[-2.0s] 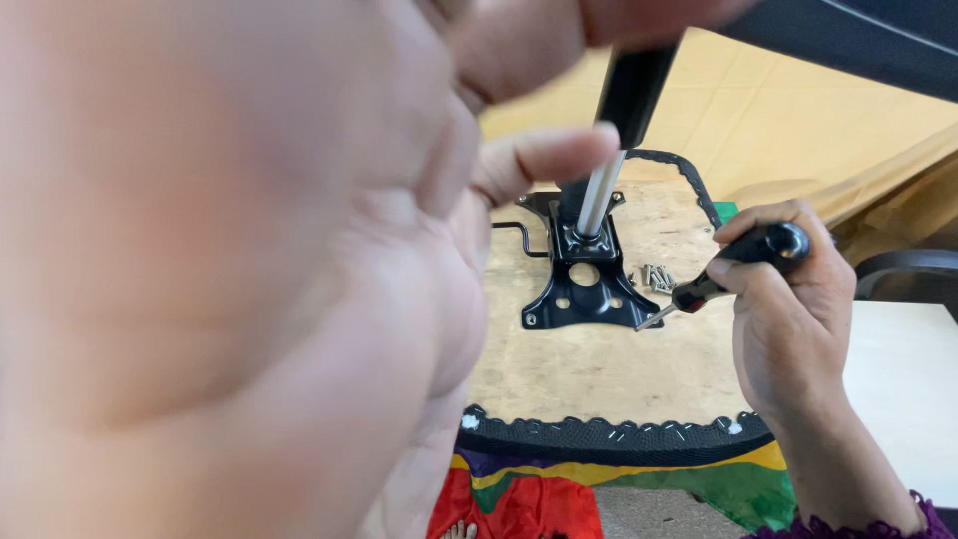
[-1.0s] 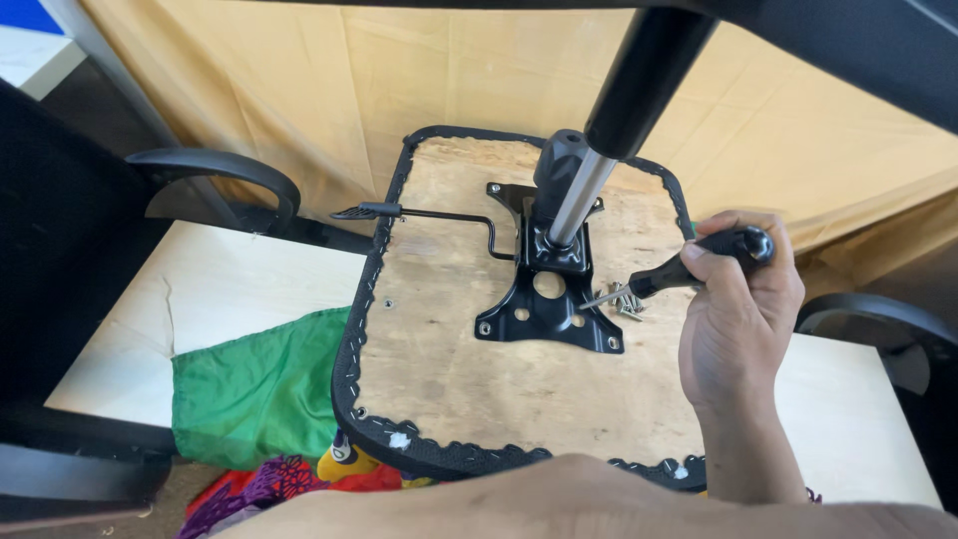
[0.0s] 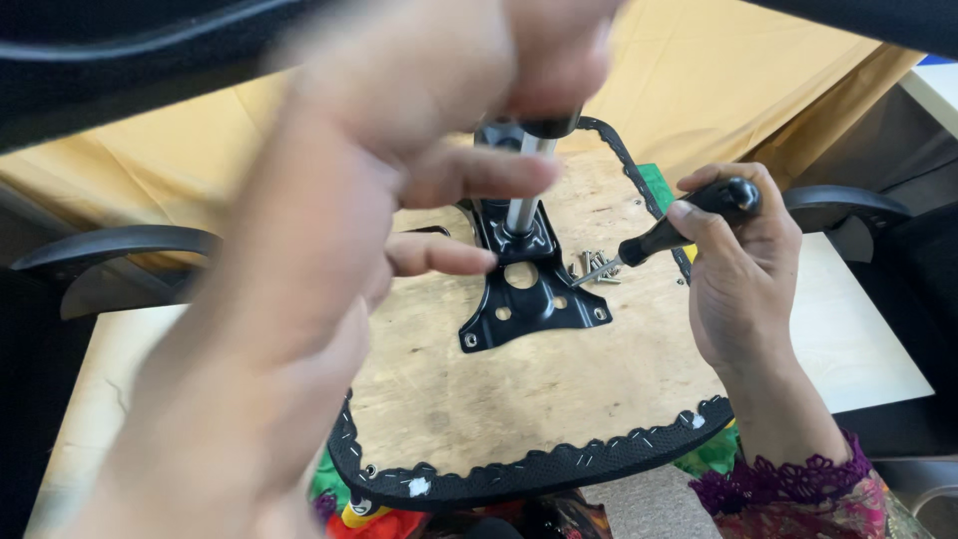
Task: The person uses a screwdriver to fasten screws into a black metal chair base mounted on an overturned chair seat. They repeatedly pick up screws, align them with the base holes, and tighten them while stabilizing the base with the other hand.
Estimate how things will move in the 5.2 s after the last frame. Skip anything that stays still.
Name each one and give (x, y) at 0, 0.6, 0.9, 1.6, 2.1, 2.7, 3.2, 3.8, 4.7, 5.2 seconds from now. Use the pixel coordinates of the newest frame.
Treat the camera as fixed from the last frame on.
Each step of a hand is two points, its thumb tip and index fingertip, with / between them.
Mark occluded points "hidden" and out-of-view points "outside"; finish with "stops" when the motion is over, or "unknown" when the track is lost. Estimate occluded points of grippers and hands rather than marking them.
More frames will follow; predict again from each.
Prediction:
black-handled screwdriver: (659, 238) (739, 169) (720, 159) (637, 70) (617, 72) (608, 62) (613, 50) (614, 53) (629, 17) (625, 34)
left hand: (749, 432)/outside (503, 319)/(453, 230) (516, 298)/(474, 226) (505, 223)/(464, 172) (512, 219)/(473, 187) stops
right hand: (683, 205)/(697, 190) (772, 140)/(813, 120) (757, 133)/(798, 105) (645, 40)/outside (620, 53)/(656, 10) (615, 48)/(658, 3) (624, 44)/outside (637, 31)/outside (628, 24)/outside (641, 4)/outside

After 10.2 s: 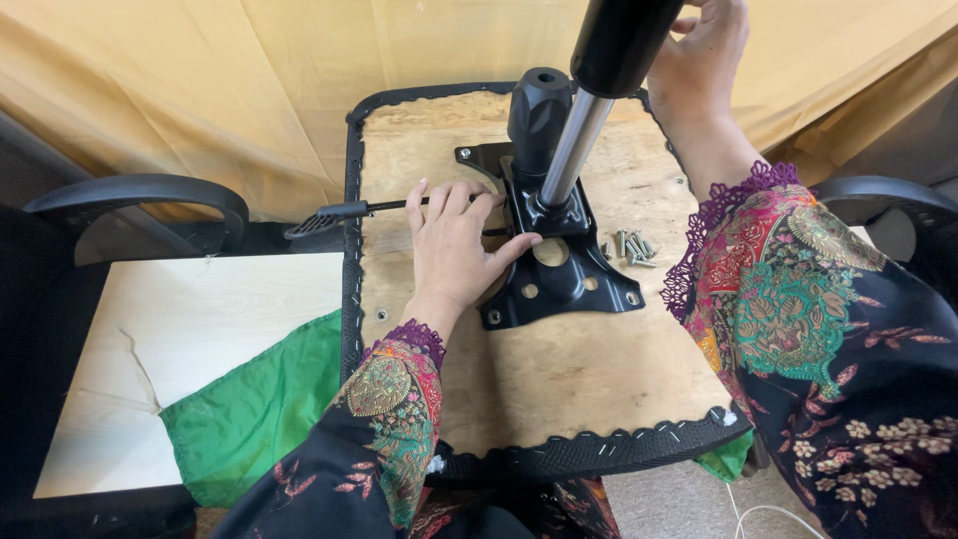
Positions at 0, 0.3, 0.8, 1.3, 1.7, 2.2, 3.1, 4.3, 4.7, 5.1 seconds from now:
right hand: (639, 3)/outside (629, 13)/(643, 11) (643, 3)/(640, 9) (631, 15)/(644, 6) (659, 7)/outside (647, 12)/outside (637, 12)/outside (640, 12)/outside (620, 22)/outside (638, 17)/(663, 17)

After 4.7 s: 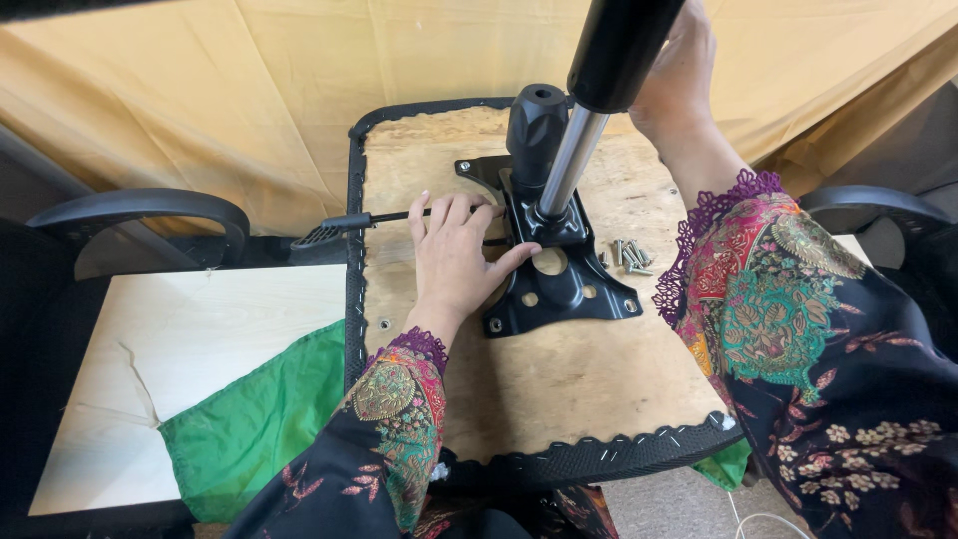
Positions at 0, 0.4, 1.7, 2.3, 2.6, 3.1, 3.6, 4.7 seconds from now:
black-handled screwdriver: hidden hidden (711, 273) (694, 285) (683, 279) (669, 267) stops
left hand: (536, 247)/(496, 214) (535, 247)/(497, 214) (526, 248)/(498, 225) (523, 249)/(498, 228) (525, 251)/(497, 227) (526, 261)/(499, 229) stops
right hand: (609, 40)/(631, 17) (625, 36)/(649, 35) (684, 272)/(707, 267) (664, 296)/(689, 273) (658, 273)/(682, 267) (698, 250)/(719, 242) (696, 263)/(719, 248) (611, 245)/(606, 231)

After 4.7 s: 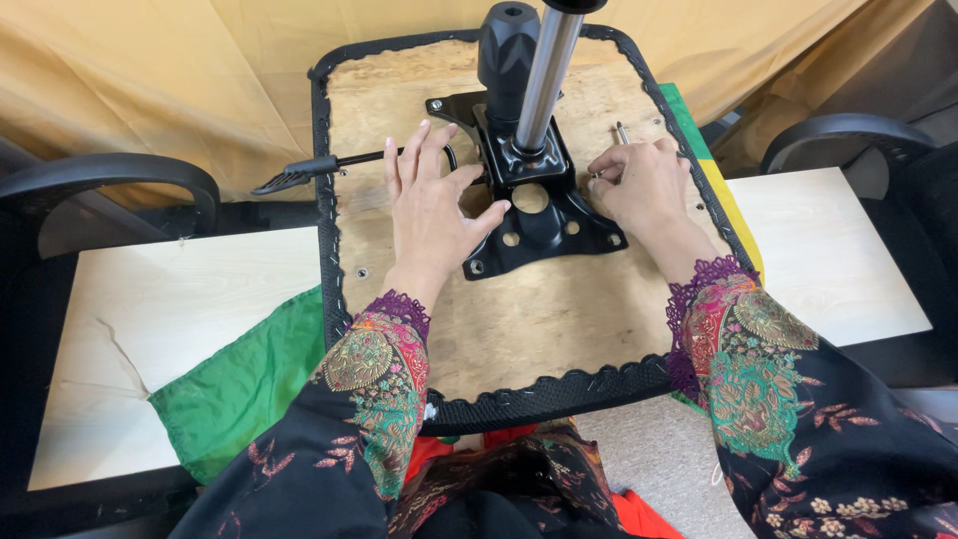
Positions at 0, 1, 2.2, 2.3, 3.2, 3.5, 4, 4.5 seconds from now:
silver screw: (593, 175) (744, 150) (663, 121) stops
right hand: (599, 186)/(593, 172) (761, 134)/(751, 140) (675, 114)/(681, 108) (675, 115)/(679, 109) (673, 106)/(678, 105) (670, 112)/(672, 105) stops

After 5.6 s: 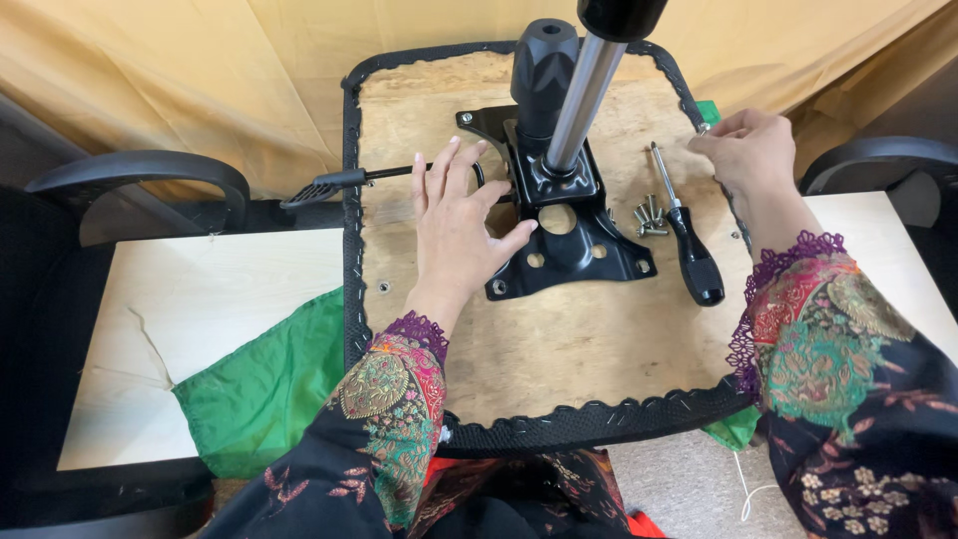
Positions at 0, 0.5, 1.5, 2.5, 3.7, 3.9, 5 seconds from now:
black-handled screwdriver: (681, 223) (677, 225) (802, 90) (780, 57) (775, 46) stops
right hand: (691, 147)/(715, 140) (661, 255)/(693, 225) (831, 58)/(892, 39) (797, 18)/outside (808, 12)/outside (797, 3)/outside outside

